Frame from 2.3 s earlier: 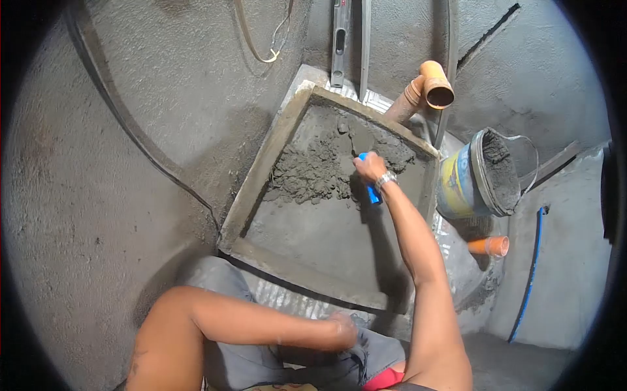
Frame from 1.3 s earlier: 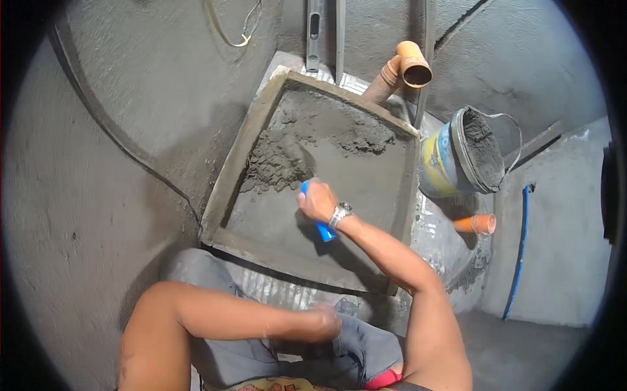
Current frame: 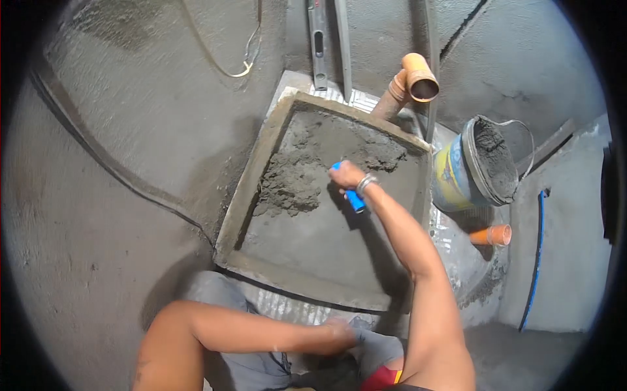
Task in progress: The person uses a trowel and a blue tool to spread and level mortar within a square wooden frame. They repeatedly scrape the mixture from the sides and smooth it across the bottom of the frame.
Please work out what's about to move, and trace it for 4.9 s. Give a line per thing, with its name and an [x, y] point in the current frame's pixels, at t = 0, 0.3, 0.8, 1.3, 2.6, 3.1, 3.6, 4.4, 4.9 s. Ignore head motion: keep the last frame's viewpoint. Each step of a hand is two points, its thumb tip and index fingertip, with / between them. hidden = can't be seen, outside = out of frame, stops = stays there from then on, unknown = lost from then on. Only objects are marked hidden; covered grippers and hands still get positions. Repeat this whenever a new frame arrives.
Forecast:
trowel with blue handle: [336, 166] [347, 176] [339, 180] [353, 176] hidden hidden hidden [356, 175] [342, 180]
left hand: [327, 346]/[334, 344] [334, 340]/[335, 340] [332, 349]/[332, 346] [338, 340]/[339, 335] unknown
right hand: [332, 173]/[338, 182] [342, 179]/[348, 188] [338, 186]/[348, 188] [349, 179]/[356, 189] unknown

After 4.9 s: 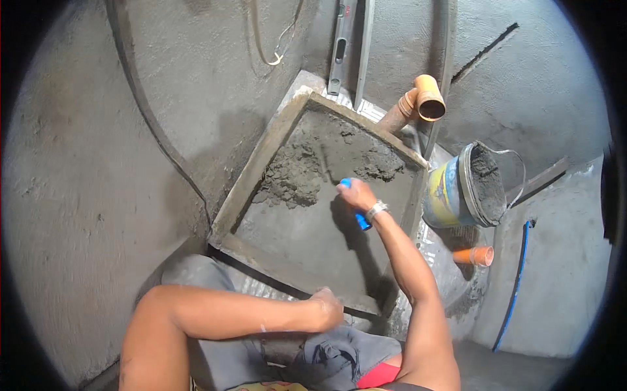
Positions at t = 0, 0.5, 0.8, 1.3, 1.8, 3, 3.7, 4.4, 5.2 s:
trowel with blue handle: [344, 181] [355, 172] [356, 177] [350, 176] [353, 168] [359, 170] [353, 151] [353, 111] [375, 127]
left hand: [325, 322]/[324, 319] [330, 321]/[327, 318] [329, 319]/[327, 316] [328, 321]/[327, 318] [329, 320]/[327, 317] [323, 316]/[324, 315] [327, 313]/[327, 311] [323, 304]/[328, 300] [322, 306]/[327, 301]
right hand: [341, 183]/[349, 189] [351, 176]/[357, 186] [351, 182]/[359, 189] [347, 179]/[355, 191] [345, 173]/[350, 182] [359, 180]/[367, 175] [356, 158]/[365, 156] [362, 120]/[366, 121] [383, 135]/[386, 136]

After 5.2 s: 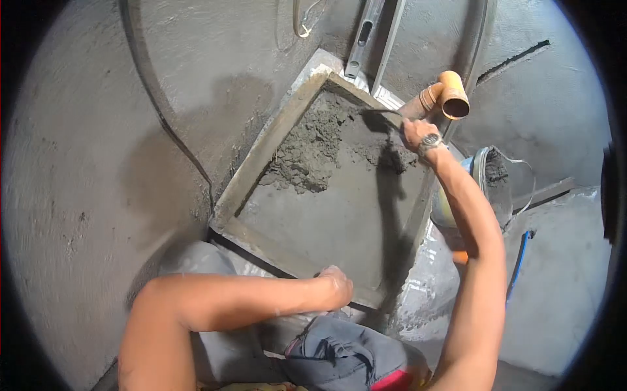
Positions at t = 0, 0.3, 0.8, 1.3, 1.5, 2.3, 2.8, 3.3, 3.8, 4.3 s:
trowel with blue handle: [398, 118] [381, 129] [364, 144] [357, 141] [361, 143] [359, 139] [359, 150] [357, 144] [352, 140] [352, 137]
left hand: [329, 301]/[333, 296] [333, 300]/[333, 296] [335, 304]/[333, 302] [339, 308]/[335, 306] [335, 309]/[332, 306] stops
right hand: [406, 127]/[408, 128] [385, 137]/[393, 135] [359, 144]/[365, 152] [352, 142]/[356, 160] [355, 143]/[361, 158] [356, 149]/[360, 158] [360, 156]/[364, 161] [356, 149]/[362, 156] [349, 148]/[355, 149] [351, 140]/[356, 153]

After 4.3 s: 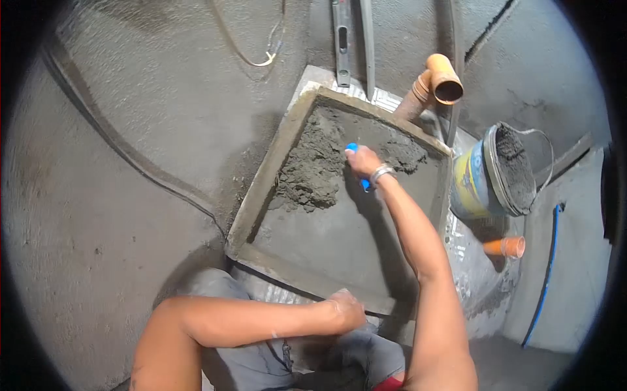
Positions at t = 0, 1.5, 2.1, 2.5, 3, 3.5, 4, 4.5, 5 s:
trowel with blue handle: [350, 147] [360, 157] [348, 153] [347, 146] [356, 174] [352, 128] [345, 116] [358, 134] [345, 147]
left hand: [345, 321]/[344, 319] [349, 320]/[349, 317] [347, 324]/[345, 320] [348, 327]/[348, 324] [343, 312]/[344, 309] [343, 310]/[349, 304] [346, 306]/[353, 300] [345, 306]/[351, 303] [347, 314]/[347, 311]
right hand: [348, 151]/[357, 163] [357, 160]/[362, 173] [348, 159]/[357, 161] [346, 155]/[349, 159] [357, 189]/[366, 179] [361, 134]/[366, 130] [358, 118]/[364, 119] [363, 136]/[371, 138] [345, 146]/[351, 159]

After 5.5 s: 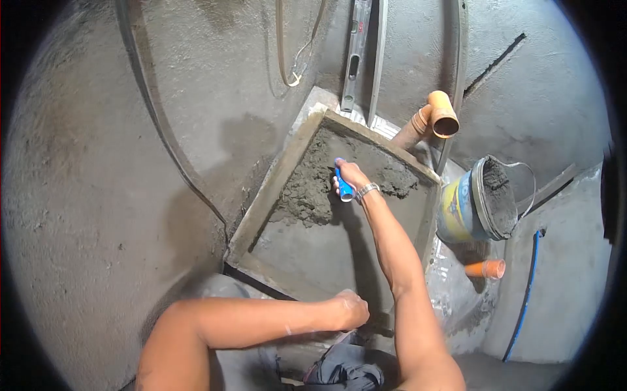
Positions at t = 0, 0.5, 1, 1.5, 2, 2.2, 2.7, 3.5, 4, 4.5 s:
trowel with blue handle: [339, 168] [341, 161] [349, 165] [347, 167] [355, 149] [360, 154] [349, 159] [366, 183] [375, 244] [313, 217]
left hand: [347, 321]/[347, 319] [348, 321]/[348, 319] [346, 319]/[344, 320] [345, 319]/[345, 318] [347, 319]/[345, 317] [345, 318]/[345, 317] [346, 319]/[346, 317] [342, 326]/[344, 323] [340, 339]/[340, 338] [335, 340]/[336, 337]
right hand: [338, 162]/[339, 173] [340, 158]/[340, 171] [347, 173]/[355, 174] [346, 176]/[353, 172] [359, 161]/[364, 154] [363, 163]/[368, 156] [352, 169]/[357, 163] [371, 200]/[376, 193] [369, 251]/[374, 256] [306, 225]/[311, 233]

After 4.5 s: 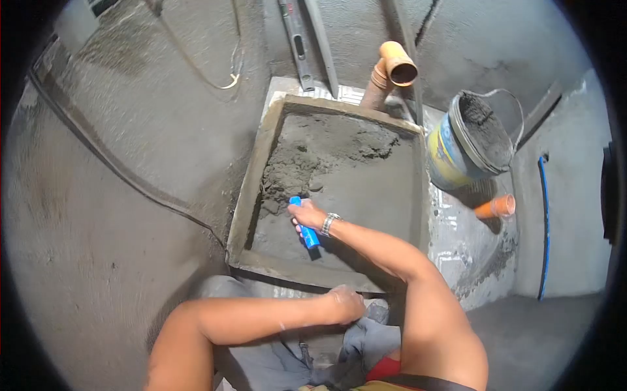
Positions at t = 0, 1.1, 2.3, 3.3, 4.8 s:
trowel with blue handle: [295, 200] [500, 136] [318, 188] [395, 205] [438, 161]
right hand: [290, 209]/[297, 216] [494, 139]/[493, 149] [325, 194]/[329, 186] [388, 210]/[394, 216] [437, 159]/[435, 167]

